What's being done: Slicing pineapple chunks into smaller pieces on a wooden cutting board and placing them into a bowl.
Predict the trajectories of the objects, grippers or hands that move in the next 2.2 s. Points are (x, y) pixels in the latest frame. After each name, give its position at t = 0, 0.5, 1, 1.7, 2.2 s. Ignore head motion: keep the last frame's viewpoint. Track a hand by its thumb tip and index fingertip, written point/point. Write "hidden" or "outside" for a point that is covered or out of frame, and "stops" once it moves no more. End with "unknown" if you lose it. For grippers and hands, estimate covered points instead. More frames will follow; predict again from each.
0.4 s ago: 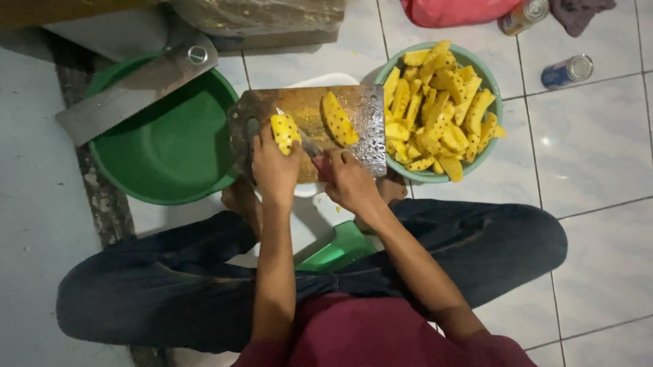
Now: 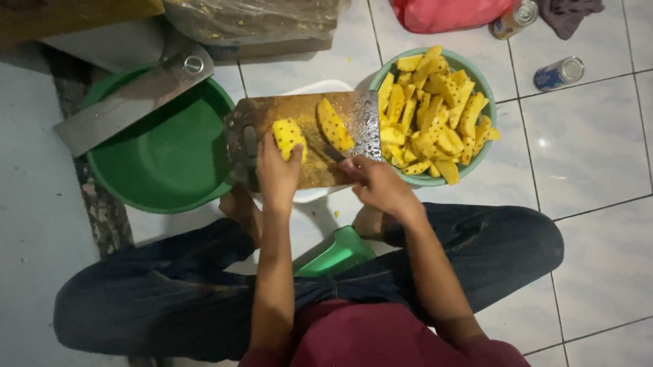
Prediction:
kitchen knife with red handle: (334, 154) (334, 146) (321, 159) (317, 148) (320, 165)
yellow pineapple chunk: (290, 139) (305, 140) stops
left hand: (301, 149)/(276, 131) (306, 145)/(289, 131) (305, 144)/(287, 132) (304, 143)/(295, 141) (303, 140)/(293, 138)
right hand: (356, 190)/(352, 169) (342, 185)/(346, 156) (332, 196)/(327, 167) (331, 189)/(324, 152) (332, 204)/(327, 174)

